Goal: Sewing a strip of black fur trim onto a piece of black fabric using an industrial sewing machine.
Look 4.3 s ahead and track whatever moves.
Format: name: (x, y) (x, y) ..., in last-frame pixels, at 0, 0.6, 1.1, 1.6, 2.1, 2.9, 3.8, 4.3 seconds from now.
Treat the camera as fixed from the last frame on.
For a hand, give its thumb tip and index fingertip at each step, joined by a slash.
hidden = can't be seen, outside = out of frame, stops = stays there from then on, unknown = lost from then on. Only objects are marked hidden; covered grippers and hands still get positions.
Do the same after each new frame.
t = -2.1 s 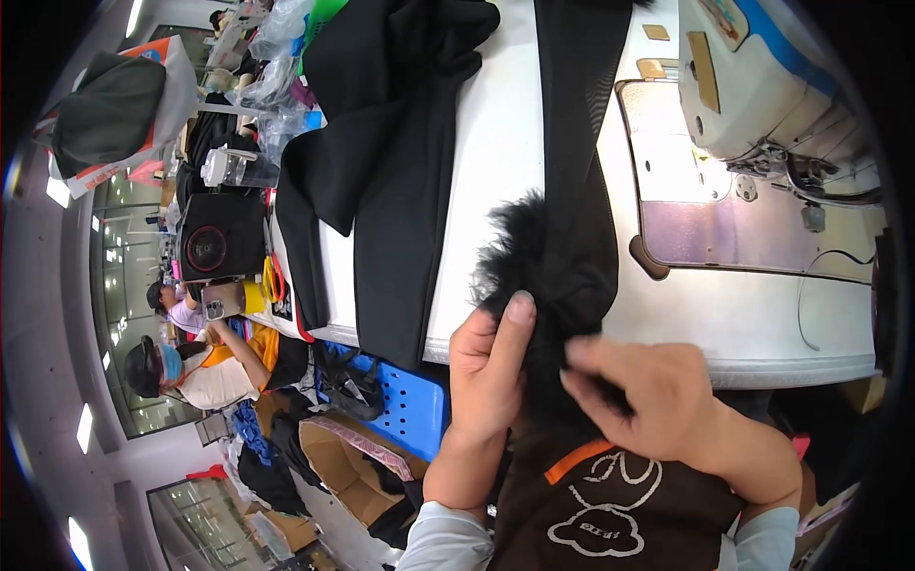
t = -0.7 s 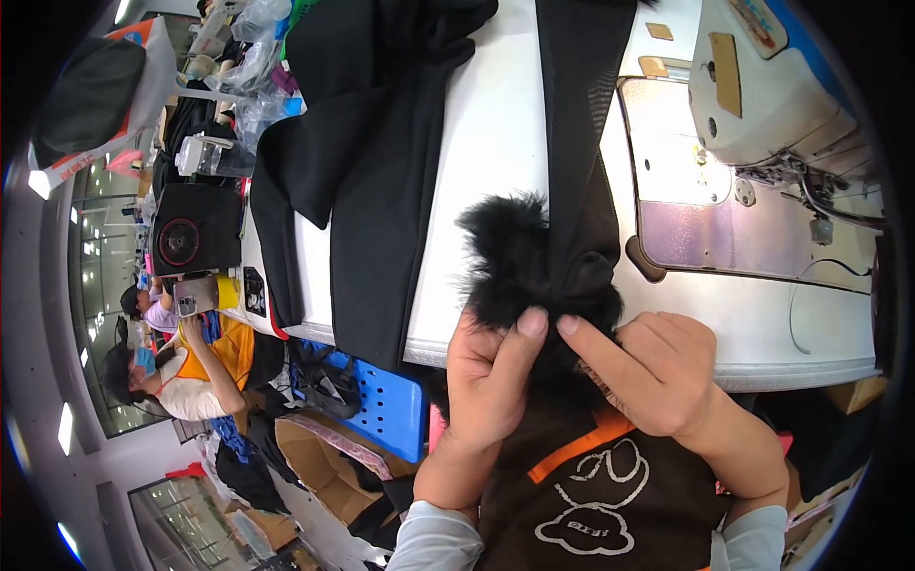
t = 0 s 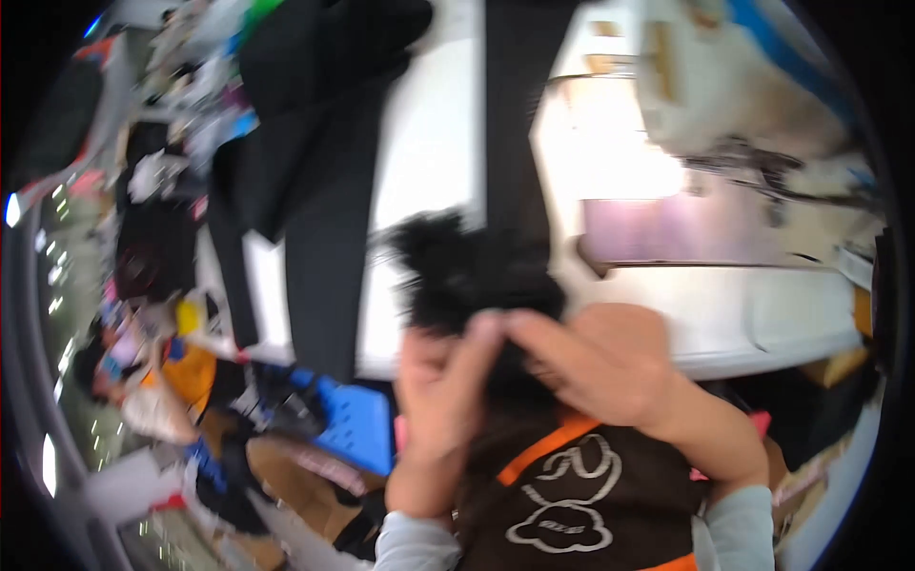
black fabric sleeve with fur-trimmed end: (510, 207) (463, 228) (439, 222) (415, 182) (405, 200) (499, 146) (501, 171) (501, 169)
black fur trim ring: (526, 383) (762, 391) (811, 358) (822, 264) stops
scissors with yellow and green handles: hidden hidden hidden (771, 474) (716, 442) (552, 316) (509, 383) (510, 384)
left hand: (492, 326)/(459, 272) (411, 309)/(403, 265) (391, 274)/(396, 240) (394, 254)/(379, 229) (378, 260)/(390, 238) (481, 289)/(473, 258) (471, 278)/(428, 227) (479, 298)/(472, 255)
right hand: (539, 357)/(520, 318) (805, 395)/(791, 375) (813, 349)/(810, 328) (738, 377)/(764, 345) (696, 447)/(720, 439) (552, 330)/(551, 269) (525, 360)/(499, 339) (526, 355)/(500, 332)

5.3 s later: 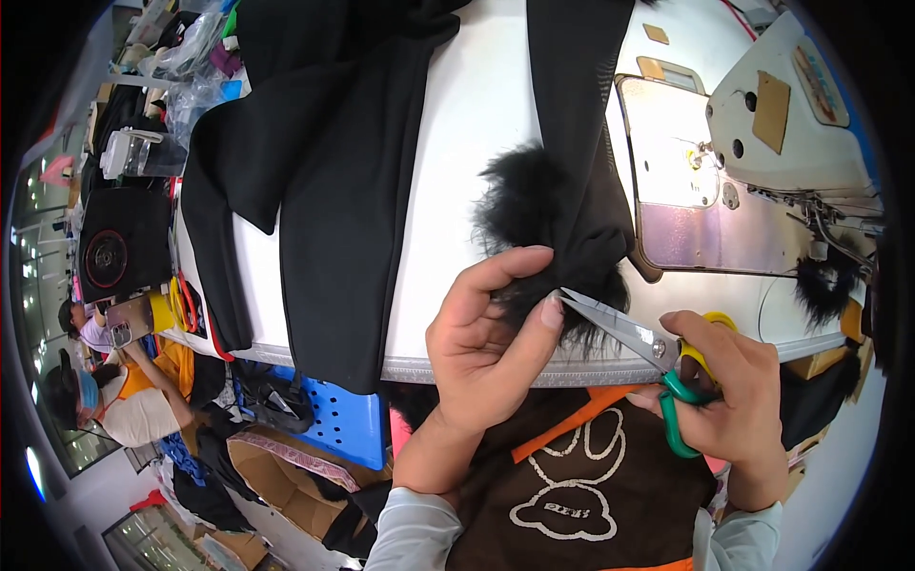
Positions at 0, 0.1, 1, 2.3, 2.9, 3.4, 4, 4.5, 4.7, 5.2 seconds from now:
black fabric sleeve with fur-trimmed end: (576, 171) (577, 171) (577, 172) (576, 172) (578, 172) (576, 166) (575, 175) (563, 196) (555, 214) (443, 171)
scissors with yellow and green handles: (659, 350) (660, 347) (658, 342) (660, 340) (665, 336) (701, 354) (688, 340) (688, 364) (672, 369) (719, 425)
left hand: (553, 314)/(532, 246) (553, 314)/(533, 246) (552, 311)/(533, 245) (548, 308)/(529, 242) (551, 306)/(532, 240) (544, 314)/(523, 257) (537, 334)/(486, 262) (498, 354)/(451, 305) (491, 374)/(439, 329) (305, 347)/(257, 321)
right hand: (644, 397)/(676, 323) (645, 396)/(677, 322) (653, 388)/(681, 314) (644, 398)/(672, 317) (655, 388)/(681, 307) (668, 432)/(699, 328) (640, 405)/(675, 316) (641, 413)/(674, 336) (622, 420)/(654, 343) (681, 466)/(717, 409)

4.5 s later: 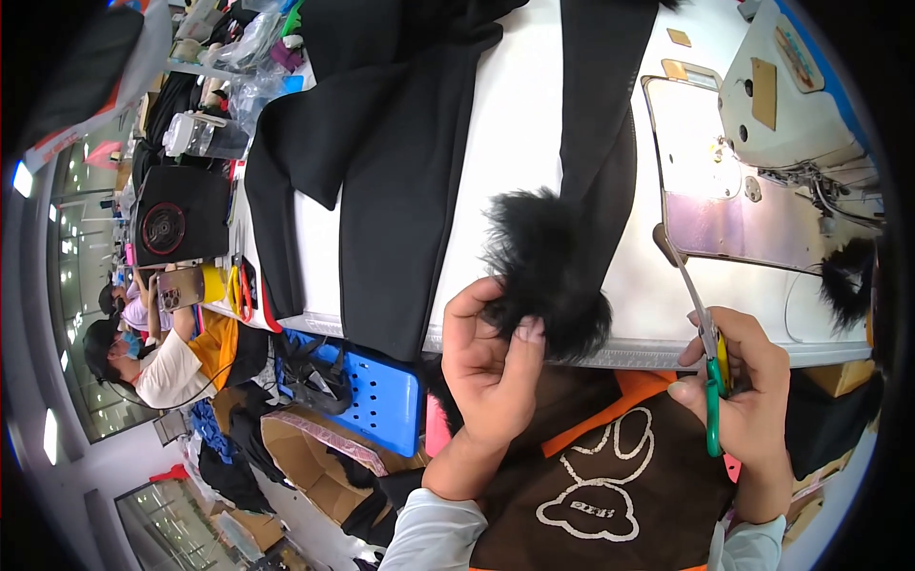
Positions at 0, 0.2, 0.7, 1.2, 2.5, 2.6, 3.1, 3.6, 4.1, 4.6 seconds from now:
black fabric sleeve with fur-trimmed end: (590, 178) (583, 192) (489, 159) (548, 178) (646, 203) (657, 200) (670, 221) (670, 221) (645, 190) (625, 212)
black fur trim ring: (849, 283) (849, 283) (849, 283) (849, 283) (841, 327) (828, 403) (742, 455) (697, 459) (711, 456) (696, 453)
scissors with yellow and green handles: (708, 340) (692, 342) (741, 421) (740, 446) (758, 491) (758, 491) (758, 491) hidden hidden hidden
left hand: (533, 324)/(492, 275) (525, 342)/(480, 296) (358, 303)/(315, 279) (519, 311)/(517, 267) (622, 359)/(639, 339) (612, 324)/(628, 300) (701, 427)/(703, 405) (665, 453)/(662, 445) (599, 315)/(618, 290) (539, 370)/(574, 350)
right hand: (665, 394)/(698, 320) (647, 399)/(678, 324) (703, 463)/(741, 405) (727, 455)/(746, 445) (842, 349)/(845, 339) (847, 400)/(850, 375) (757, 403)/(741, 393) (692, 463)/(701, 448) (704, 459)/(711, 446) (696, 455)/(701, 438)

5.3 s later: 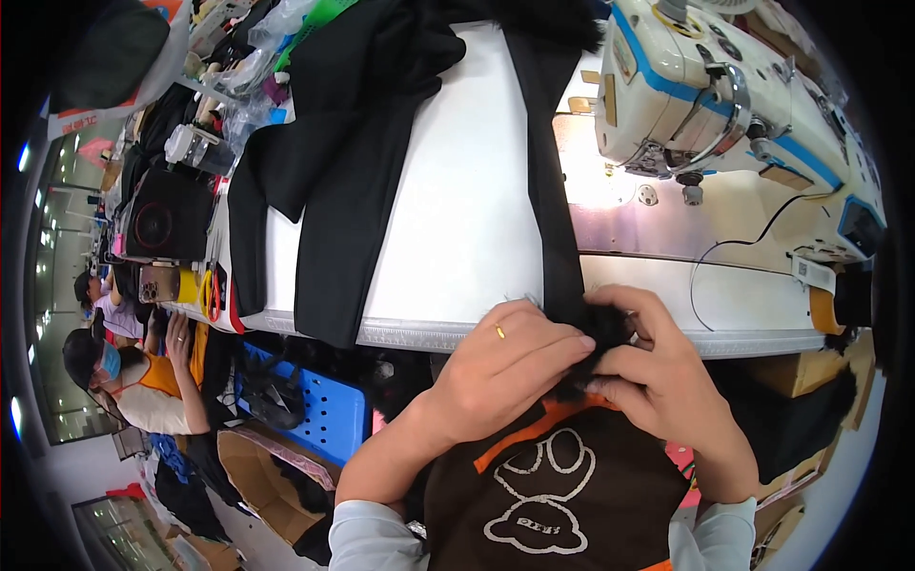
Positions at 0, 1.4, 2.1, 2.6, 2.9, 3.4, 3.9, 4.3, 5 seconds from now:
black fabric sleeve with fur-trimmed end: (552, 221) (560, 230) (547, 241) (542, 227) (535, 219) (527, 204) (521, 182) (509, 188) (508, 204)
black fur trim ring: (598, 357) (600, 362) (586, 370) (578, 359) (521, 428) (521, 351) (516, 278) (484, 421) (518, 332)
left hand: (554, 361)/(580, 333) (544, 366)/(557, 345) (518, 367)/(524, 362) (540, 352)/(540, 339) (531, 329)/(527, 311) (481, 322)/(497, 286) (506, 313)/(512, 296) (483, 275)/(497, 283) (508, 327)/(516, 287)
right hand: (595, 386)/(595, 365) (595, 376)/(597, 359) (593, 373)/(606, 365) (578, 375)/(581, 362) (554, 451)/(535, 439) (549, 294)/(554, 282) (536, 335)/(529, 310) (515, 502)/(506, 485) (546, 297)/(554, 284)

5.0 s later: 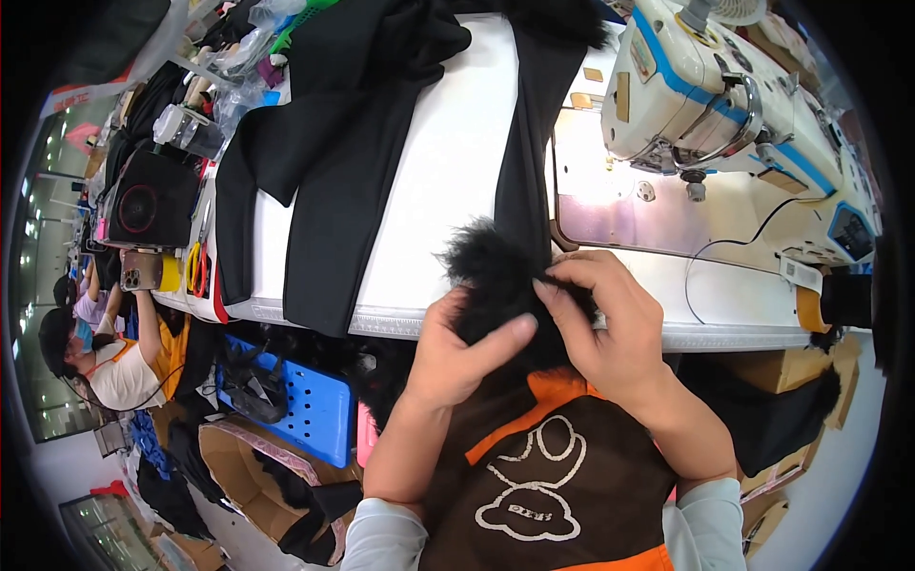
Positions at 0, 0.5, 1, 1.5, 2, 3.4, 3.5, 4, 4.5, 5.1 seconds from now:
black fabric sleeve with fur-trimmed end: (520, 193) (538, 169) (544, 144) (551, 147) (532, 150) (520, 155) (522, 155) (521, 158) (522, 166) (511, 149)
black fur trim ring: (522, 321) (523, 275) (534, 278) (551, 285) (516, 260) (477, 243) (475, 240) (480, 245) (475, 246) (430, 203)
left hand: (512, 317)/(520, 277) (485, 259)/(473, 220) (448, 228)/(503, 220) (506, 293)/(522, 284) (472, 235)/(474, 203) (465, 248)/(463, 221) (458, 244)/(458, 216) (490, 259)/(483, 227) (475, 254)/(477, 236) (450, 229)/(442, 211)
right hand: (551, 287)/(561, 274) (568, 243)/(562, 233) (593, 235)/(563, 221) (599, 228)/(570, 209) (585, 237)/(561, 216) (529, 255)/(526, 233) (527, 256)/(522, 230) (524, 260)/(516, 236) (509, 273)/(508, 250) (459, 279)/(484, 217)

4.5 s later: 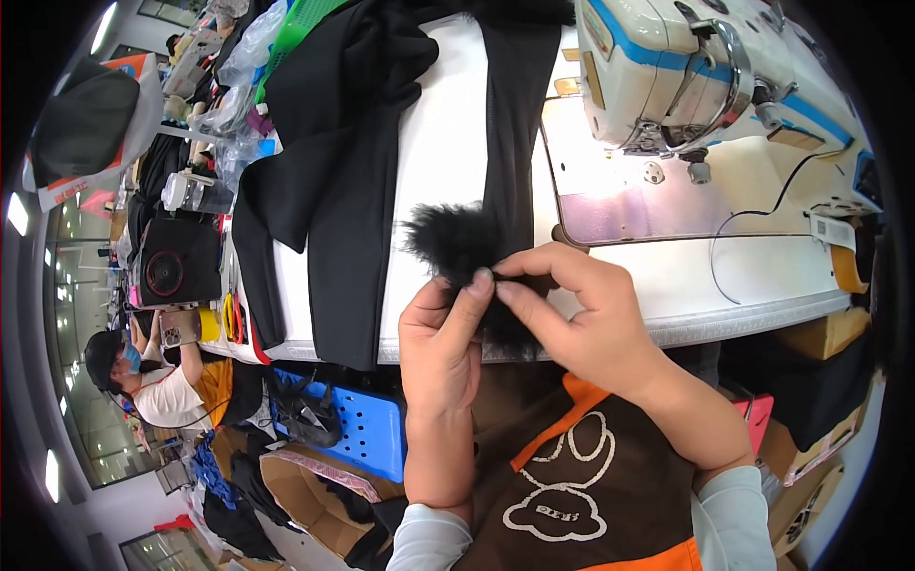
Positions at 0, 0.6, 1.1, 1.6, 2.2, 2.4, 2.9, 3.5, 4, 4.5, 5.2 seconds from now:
black fabric sleeve with fur-trimmed end: (508, 178) (491, 164) (494, 129) (495, 89) (507, 48) (513, 57) (501, 66) (492, 76) (518, 103) (513, 91) (537, 148)
black fur trim ring: (475, 271) (419, 239) (405, 204) (493, 154) (548, 53) (554, 74) (521, 95) (507, 113) (575, 160) (555, 147) (562, 167)
left hand: (476, 280)/(476, 260) (440, 264)/(431, 246) (430, 207)/(422, 200) (518, 187)/(525, 183) (571, 105)/(577, 97) (555, 137)/(556, 132) (541, 159)/(540, 152) (537, 166)/(533, 172) (588, 214)/(602, 178) (589, 209)/(601, 187) (576, 225)/(588, 195)
right hand: (513, 294)/(507, 271) (465, 306)/(479, 239) (439, 259)/(443, 228) (640, 321)/(632, 291) (673, 149)/(677, 141) (757, 284)/(756, 264) (651, 162)/(649, 146) (634, 140)/(623, 113) (670, 193)/(675, 158) (671, 204)/(624, 187) (665, 235)/(658, 221)

